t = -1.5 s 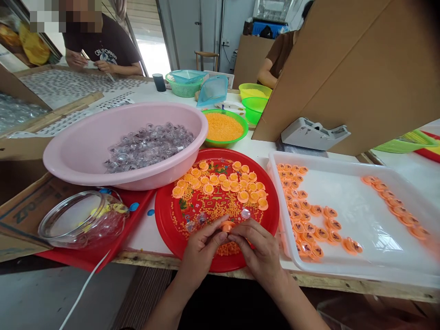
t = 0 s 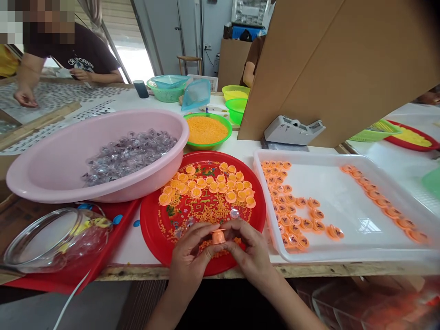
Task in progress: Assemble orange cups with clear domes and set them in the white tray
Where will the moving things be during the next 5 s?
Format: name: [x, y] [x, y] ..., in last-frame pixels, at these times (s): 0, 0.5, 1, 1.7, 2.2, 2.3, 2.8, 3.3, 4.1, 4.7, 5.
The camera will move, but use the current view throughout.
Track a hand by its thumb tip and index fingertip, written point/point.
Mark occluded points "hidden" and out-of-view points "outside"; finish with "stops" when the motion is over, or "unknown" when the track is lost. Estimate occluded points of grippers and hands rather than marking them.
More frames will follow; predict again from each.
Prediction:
orange cup with clear dome: [218, 237] [254, 206] [276, 203] [299, 198] stops
small orange cup: [196, 192] [196, 192] [196, 192] [211, 217] [209, 229] [208, 229] [174, 221] [199, 225] [193, 223] [200, 227] [207, 226]
clear plastic dome: hidden hidden hidden hidden hidden hidden [193, 230] hidden hidden [222, 227] [216, 226]
left hand: [220, 243]/[220, 228] [230, 236]/[225, 213] [198, 203]/[203, 201] [209, 220]/[212, 206] [211, 235]/[206, 226] [213, 237]/[206, 228] [175, 218]/[174, 211] [193, 223]/[195, 218] [192, 222]/[191, 215] [203, 231]/[203, 222] [205, 228]/[207, 219]
right hand: [224, 240]/[222, 231] [259, 210]/[259, 205] unknown

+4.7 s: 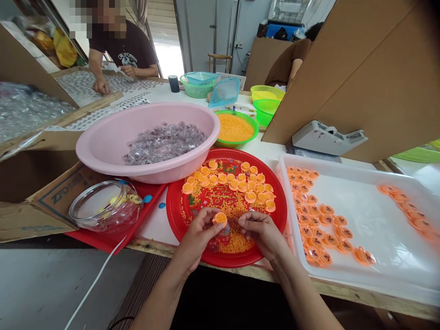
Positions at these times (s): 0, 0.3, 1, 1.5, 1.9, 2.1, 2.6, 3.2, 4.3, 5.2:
small orange cup: [220, 219] [226, 219] [224, 216] [224, 220] [234, 226] [235, 226] [231, 228] [228, 221] hidden [340, 211]
small orange cup: [250, 196] [250, 196] [250, 196] [250, 196] [250, 196] [250, 196] [250, 196] [250, 196] [250, 196] [224, 219]
clear plastic dome: [242, 223] [238, 220] [232, 219] [235, 221] [236, 224] [236, 225] [231, 225] [228, 220] hidden [340, 210]
left hand: [226, 222]/[224, 214] [227, 220]/[228, 212] [229, 219]/[226, 212] [229, 223]/[225, 214] [237, 229]/[240, 222] [239, 229]/[242, 223] [239, 235]/[243, 229] [232, 224]/[231, 217] [239, 203]/[245, 199] [234, 223]/[231, 210]
right hand: [240, 223]/[242, 223] [241, 219]/[239, 215] [232, 223]/[232, 219] [237, 225]/[240, 222] [237, 231]/[241, 229] [237, 231]/[241, 230] [235, 228]/[240, 230] [235, 223]/[230, 223] unknown

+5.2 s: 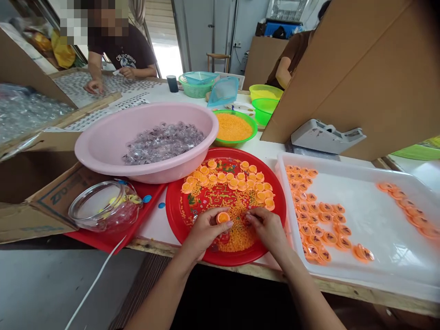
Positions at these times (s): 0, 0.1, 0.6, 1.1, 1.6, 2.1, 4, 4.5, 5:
small orange cup: [223, 218] [220, 218] [227, 221] [233, 228] [229, 225] [231, 228] [264, 248] [338, 225] [363, 233]
clear plastic dome: [247, 218] [243, 217] [234, 220] [234, 227] [232, 230] [232, 226] hidden hidden [364, 230]
left hand: [233, 222]/[229, 209] [229, 220]/[226, 209] [229, 216]/[232, 210] [237, 223]/[242, 221] [236, 222]/[233, 215] [231, 216]/[237, 218] [277, 253]/[268, 237] [300, 252]/[288, 228] [271, 203]/[274, 203]
right hand: [246, 217]/[245, 219] [243, 218]/[244, 217] [237, 221]/[237, 215] [232, 226]/[233, 221] [231, 223]/[235, 221] [234, 226]/[232, 219] [278, 258]/[266, 241] [337, 226]/[333, 217] [359, 234]/[357, 229]

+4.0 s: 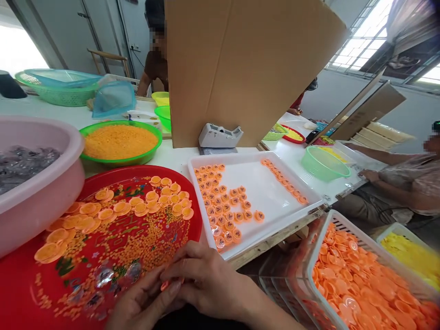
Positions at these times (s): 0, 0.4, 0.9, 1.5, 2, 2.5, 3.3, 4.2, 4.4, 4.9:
small orange cup: [166, 285] [233, 215] [260, 205] [259, 208] stops
small orange cup: [188, 213] [188, 213] [188, 213] [189, 218] [167, 239] [135, 271] [130, 281] [101, 284] [111, 280] [126, 276]
clear plastic dome: hidden hidden hidden hidden hidden hidden hidden hidden [149, 257] [142, 266]
left hand: [178, 283]/[180, 262] [197, 266]/[195, 241] [186, 216]/[189, 216] [181, 222]/[188, 227] [157, 254]/[161, 258] [117, 271]/[136, 262] [134, 290]/[137, 267] [90, 296]/[95, 274] [96, 289]/[98, 276] [120, 279]/[127, 268]
right hand: [173, 293]/[160, 280] [232, 216]/[230, 208] [258, 207]/[257, 203] [202, 219]/[197, 216] [192, 222]/[184, 224] [144, 273]/[133, 268] [160, 259]/[144, 262] [151, 263]/[140, 255] [153, 258]/[145, 252] [140, 269]/[148, 258]

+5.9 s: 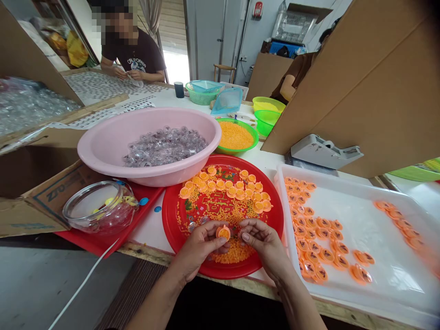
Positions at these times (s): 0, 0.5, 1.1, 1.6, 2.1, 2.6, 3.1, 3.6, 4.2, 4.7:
small orange cup: [223, 234] [228, 235] [230, 236] [227, 234] [234, 242] [241, 238] [320, 222] [348, 246] stops
small orange cup: [258, 207] [258, 207] [258, 207] [258, 207] [258, 207] [258, 207] [258, 207] [258, 207] [248, 219] [221, 224]
clear plastic dome: [238, 232] [233, 234] [231, 235] [227, 231] [234, 239] [241, 236] [296, 240] [349, 245] stops
left hand: [231, 238]/[230, 226] [237, 240]/[238, 225] [239, 245]/[241, 228] [232, 241]/[230, 222] [239, 248]/[239, 237] [239, 246]/[233, 234] [260, 239]/[252, 222] [222, 221]/[222, 220] [226, 226]/[226, 225] [224, 226]/[222, 218]
right hand: [241, 235]/[242, 228] [237, 234]/[238, 232] [232, 238]/[236, 237] [230, 238]/[230, 225] [243, 244]/[236, 236] [246, 246]/[244, 234] [314, 224]/[316, 222] [319, 214]/[312, 215] [257, 221]/[249, 219] [230, 233]/[222, 224]

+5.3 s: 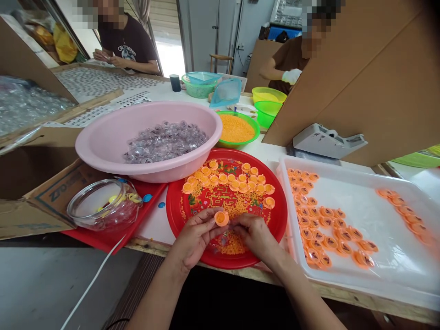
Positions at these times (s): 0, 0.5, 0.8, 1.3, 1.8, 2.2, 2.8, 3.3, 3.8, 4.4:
small orange cup: [221, 218] [215, 219] [217, 220] [218, 223] [214, 224] [222, 224] [225, 222] [228, 226] [231, 226] [232, 227]
clear plastic dome: hidden hidden [236, 226] [235, 223] [238, 224] [243, 224] [245, 227] [248, 225] stops
left hand: [218, 217]/[220, 209] [217, 218]/[218, 212] [222, 223]/[220, 217] [227, 231]/[224, 218] [219, 218]/[217, 217] [229, 227]/[227, 217] [228, 217]/[224, 211] [230, 221]/[226, 217] [236, 221]/[232, 217] [237, 222]/[236, 217]
right hand: [239, 225]/[232, 228] [246, 231]/[238, 234] [249, 233]/[243, 236] [238, 220]/[234, 222] [239, 226]/[239, 222] [241, 225]/[244, 221] [247, 223]/[249, 223] [253, 223]/[250, 216] stops

